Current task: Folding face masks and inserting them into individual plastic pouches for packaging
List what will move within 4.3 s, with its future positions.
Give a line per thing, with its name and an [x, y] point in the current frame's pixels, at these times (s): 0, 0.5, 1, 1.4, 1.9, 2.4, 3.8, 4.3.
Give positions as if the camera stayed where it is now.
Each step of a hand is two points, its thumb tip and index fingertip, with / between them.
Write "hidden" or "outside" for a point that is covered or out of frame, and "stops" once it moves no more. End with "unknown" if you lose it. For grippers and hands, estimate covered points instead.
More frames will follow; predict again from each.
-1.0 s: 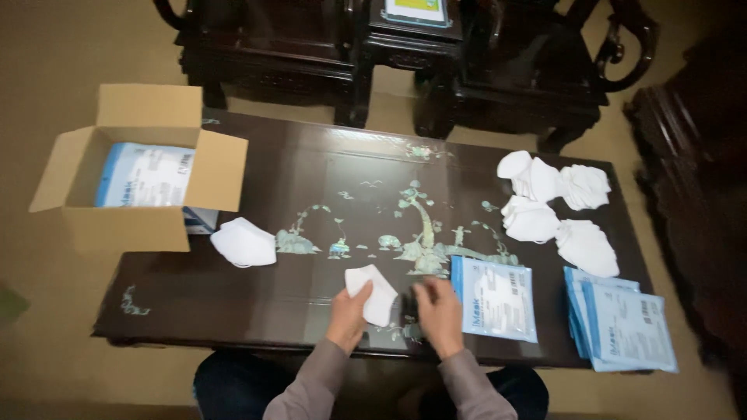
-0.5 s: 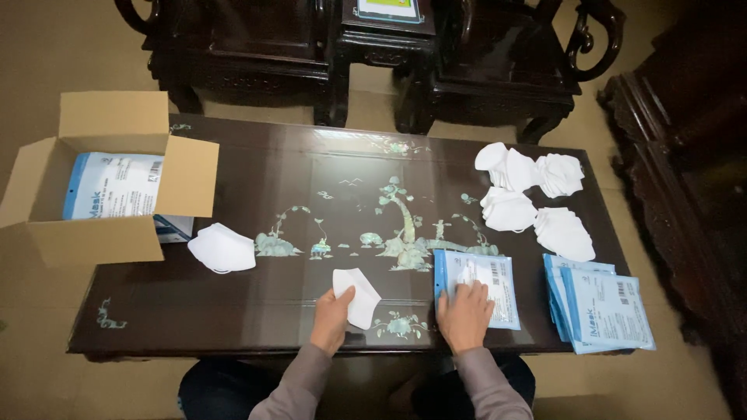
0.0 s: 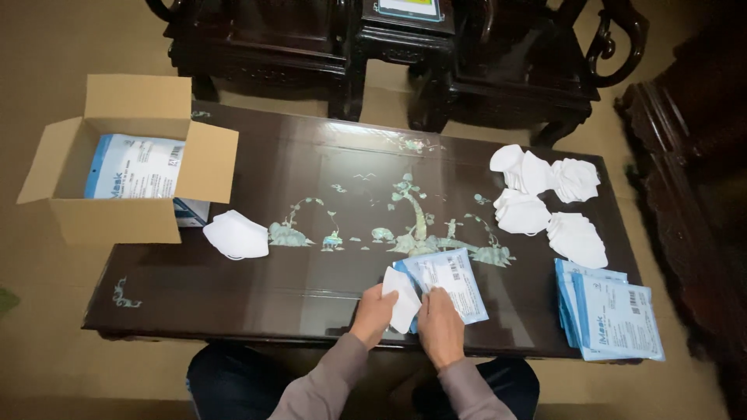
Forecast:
blue and white plastic mask pouch: [442, 289] [434, 291] [402, 293] [405, 293] [400, 289] [458, 286] [487, 291] [487, 291]
left hand: [396, 293]/[404, 295] [402, 285]/[408, 296] [397, 287]/[409, 286] [394, 286]/[393, 284] [389, 288]/[375, 266] [339, 277]/[329, 253] [270, 248]/[255, 241] [254, 245]/[250, 245]
right hand: [425, 301]/[429, 304] [417, 303]/[420, 303] [431, 295]/[439, 283] [436, 291]/[436, 278] [398, 290]/[410, 267] [449, 290]/[456, 267] [384, 287]/[392, 263] [383, 287]/[392, 262]

